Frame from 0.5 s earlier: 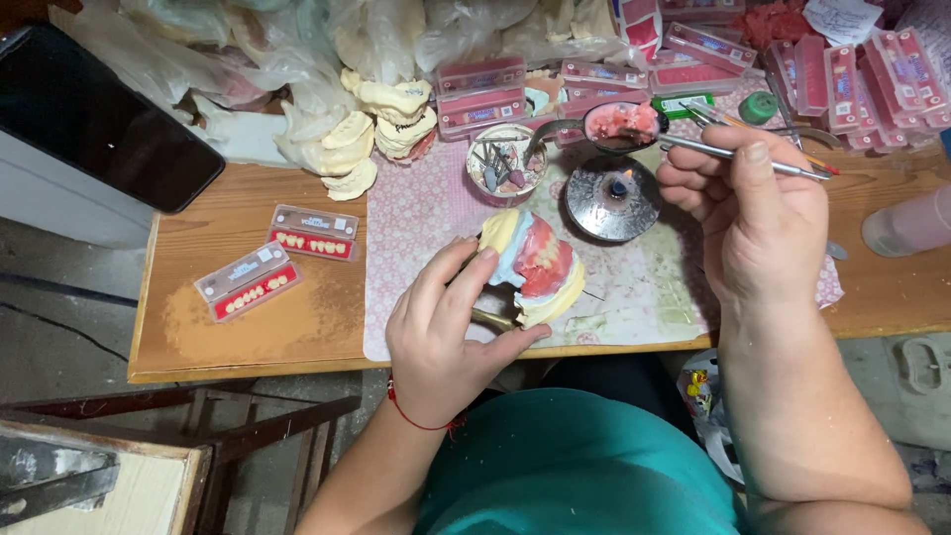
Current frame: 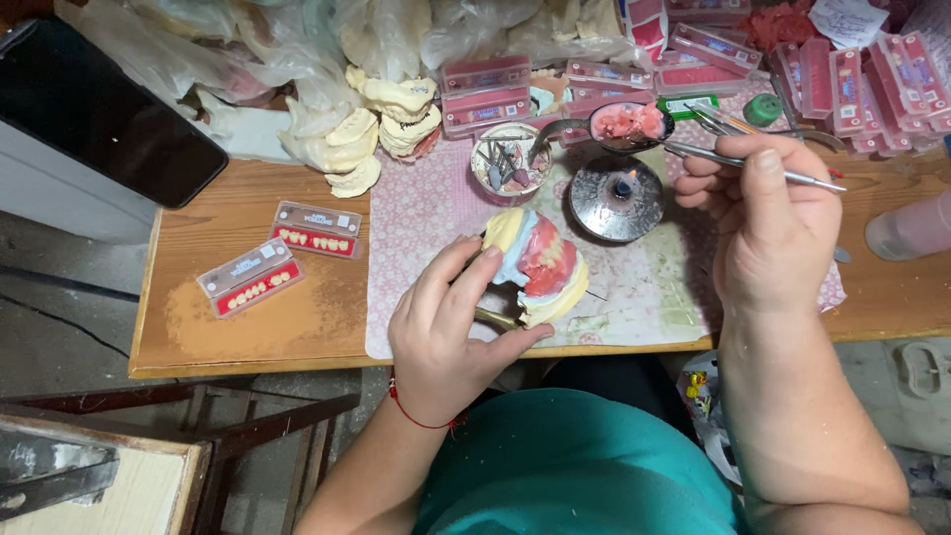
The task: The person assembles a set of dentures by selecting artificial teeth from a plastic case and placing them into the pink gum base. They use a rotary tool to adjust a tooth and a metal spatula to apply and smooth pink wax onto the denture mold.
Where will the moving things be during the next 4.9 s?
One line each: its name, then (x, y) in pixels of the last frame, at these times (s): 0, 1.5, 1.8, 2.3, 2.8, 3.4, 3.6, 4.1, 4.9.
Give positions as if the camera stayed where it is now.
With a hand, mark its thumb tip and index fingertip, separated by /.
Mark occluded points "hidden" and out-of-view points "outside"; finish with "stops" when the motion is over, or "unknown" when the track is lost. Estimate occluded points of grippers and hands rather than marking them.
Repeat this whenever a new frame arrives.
metal wax spatula: (747, 165) (733, 160) (727, 180) (720, 196) (668, 272) (657, 260) (655, 272) (663, 255) (661, 249)
right hand: (761, 148)/(729, 147) (761, 151)/(722, 145) (755, 172)/(718, 167) (746, 193)/(712, 187) (698, 273)/(666, 264) (692, 255)/(658, 253) (687, 265)/(653, 263) (695, 243)/(667, 244) (690, 240)/(663, 241)

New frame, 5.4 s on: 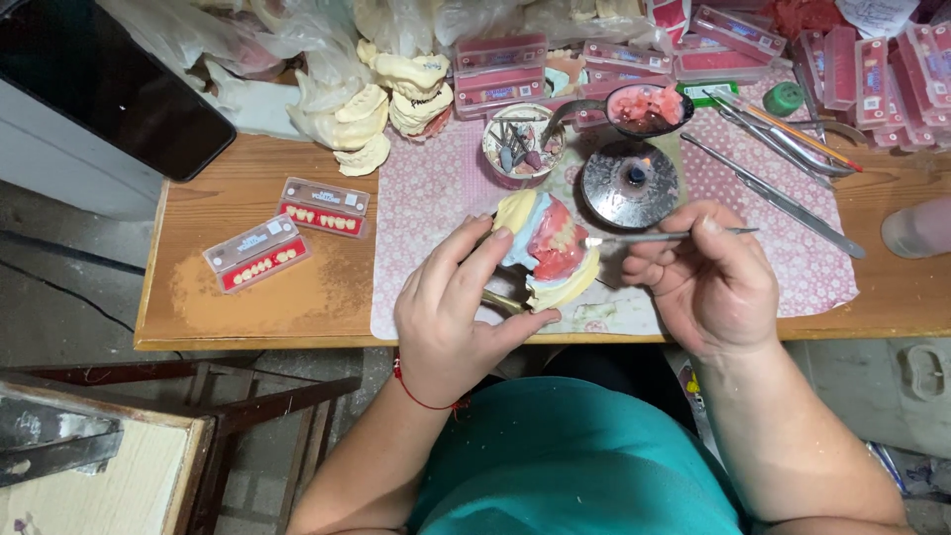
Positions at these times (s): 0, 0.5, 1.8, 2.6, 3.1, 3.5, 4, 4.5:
denture model with pink wax gums: (545, 250) (547, 251) (519, 283) (438, 213) (427, 210) stops
metal wax spatula: (670, 236) (789, 160) (732, 220) stops
small green burner cap: (783, 98) (783, 98) (783, 98) (783, 98) (783, 98) (727, 131) (638, 183) (667, 256)
left hand: (560, 311)/(502, 239) (561, 312)/(503, 238) (492, 331)/(475, 244) (427, 266)/(398, 165) (443, 260)/(372, 165) (452, 299)/(381, 250) (433, 306)/(390, 291) (673, 488)/(614, 298)
right hand: (701, 227)/(673, 227) (788, 148)/(770, 141) (740, 214)/(753, 199) (619, 258)/(663, 150) (714, 156)/(723, 131) (778, 92)/(813, 83) (641, 195)/(652, 179) (691, 463)/(662, 277)

